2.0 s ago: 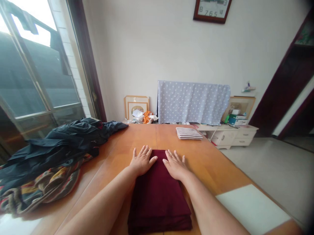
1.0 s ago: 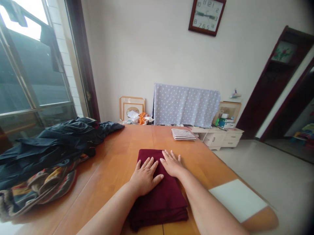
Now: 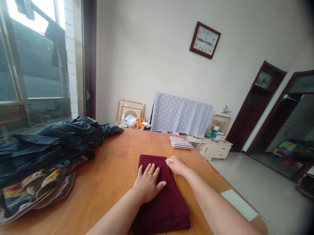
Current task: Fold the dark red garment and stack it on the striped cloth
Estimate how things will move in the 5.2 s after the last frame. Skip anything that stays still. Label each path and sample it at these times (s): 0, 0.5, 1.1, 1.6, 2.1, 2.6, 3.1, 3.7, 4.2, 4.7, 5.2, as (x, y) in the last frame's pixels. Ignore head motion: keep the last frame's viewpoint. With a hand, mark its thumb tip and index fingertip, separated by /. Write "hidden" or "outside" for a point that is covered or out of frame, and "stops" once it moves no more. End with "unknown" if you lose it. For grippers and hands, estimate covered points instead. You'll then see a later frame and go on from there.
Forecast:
dark red garment: (162, 194) (161, 188) (160, 187) (160, 186) (160, 186) (164, 191) (167, 203) (162, 209) (162, 208) (167, 206) (167, 206)
left hand: (166, 182)/(161, 169) (172, 188)/(169, 176) (174, 191)/(172, 177) (179, 190)/(174, 175) (189, 188)/(178, 173) (188, 195)/(180, 177) (166, 220)/(164, 205) (140, 226)/(142, 224) (145, 211)/(138, 227) (147, 190)/(145, 184) (169, 213)/(161, 185)
right hand: (167, 162)/(166, 164) (161, 164)/(157, 157) (160, 164)/(160, 161) (162, 164)/(162, 161) (163, 162)/(162, 159) (170, 165)/(167, 162) (182, 196)/(176, 192) (188, 224)/(177, 218) (186, 234)/(182, 228) (199, 185)/(190, 180) (193, 184)/(189, 186)

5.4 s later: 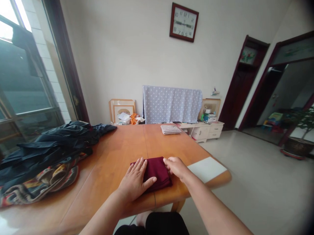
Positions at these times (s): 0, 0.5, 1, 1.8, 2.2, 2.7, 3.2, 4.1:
left hand: (154, 180)/(148, 162) (154, 185)/(147, 162) (151, 175)/(147, 161) (152, 175)/(148, 161) (154, 180)/(148, 161) (156, 183)/(148, 162) (156, 185)/(149, 162) (154, 188)/(151, 169)
right hand: (165, 159)/(166, 165) (168, 161)/(170, 168) (168, 185)/(169, 184) (170, 179)/(172, 185) (170, 172)/(172, 180) (167, 161)/(164, 162) (145, 171)/(153, 160) (160, 168)/(158, 161)

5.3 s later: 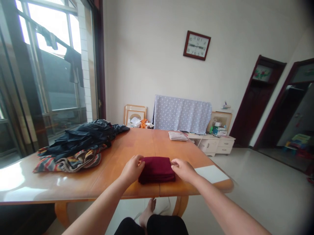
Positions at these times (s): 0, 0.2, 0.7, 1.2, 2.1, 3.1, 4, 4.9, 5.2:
left hand: (144, 164)/(144, 160) (143, 166)/(139, 158) (146, 167)/(143, 157) (145, 167)/(145, 159) (138, 174)/(147, 166) (145, 153)/(145, 154) (141, 151)/(143, 151) (142, 153)/(145, 160) (146, 158)/(147, 158)
right hand: (173, 168)/(170, 164) (171, 167)/(169, 156) (167, 169)/(163, 158) (168, 166)/(165, 160) (174, 176)/(166, 169) (169, 164)/(170, 168) (147, 158)/(146, 152) (146, 150)/(150, 153) (147, 146)/(148, 151)

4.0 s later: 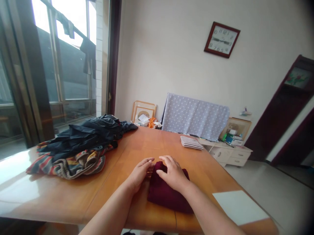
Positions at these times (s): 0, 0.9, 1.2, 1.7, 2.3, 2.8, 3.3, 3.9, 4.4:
left hand: (154, 162)/(155, 160) (157, 167)/(158, 175) (160, 174)/(161, 172) (159, 171)/(160, 171) (159, 169)/(160, 169) (159, 170)/(161, 168) (158, 166)/(156, 169) (157, 169)/(156, 178) (153, 188)/(153, 182)
right hand: (160, 171)/(160, 163) (161, 162)/(164, 165) (162, 157)/(161, 161) (161, 170)/(162, 164) (159, 167)/(159, 170) (157, 164)/(160, 170) (158, 163)/(163, 171) (163, 159)/(168, 167) (158, 160)/(162, 168)

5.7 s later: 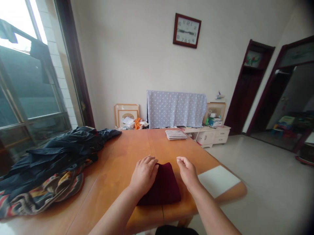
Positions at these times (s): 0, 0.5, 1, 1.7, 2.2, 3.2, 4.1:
left hand: (156, 166)/(158, 163) (160, 175)/(158, 166) (158, 174)/(157, 165) (156, 175)/(155, 168) (157, 175)/(155, 167) (169, 184)/(164, 169) (168, 208)/(174, 190)
right hand: (178, 160)/(177, 159) (183, 168)/(180, 167) (176, 165)/(173, 164) (178, 165)/(176, 162) (182, 165)/(179, 165) (180, 168)/(175, 167) (177, 172)/(171, 168)

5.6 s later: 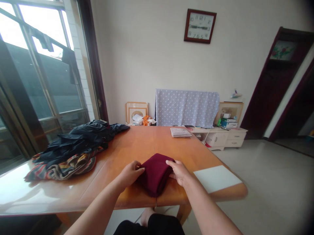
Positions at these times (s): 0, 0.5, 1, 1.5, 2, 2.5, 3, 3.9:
left hand: (146, 167)/(143, 167) (136, 164)/(136, 163) (131, 175)/(133, 171) (129, 181)/(134, 178) (135, 179)/(140, 175) (133, 173)/(133, 170) (133, 171)/(138, 169) (137, 170)/(138, 168)
right hand: (167, 161)/(166, 161) (167, 159)/(166, 163) (172, 166)/(175, 165) (156, 186)/(147, 180) (152, 170)/(150, 170) (152, 174)/(149, 173) (151, 178)/(147, 175) (150, 189)/(147, 190)

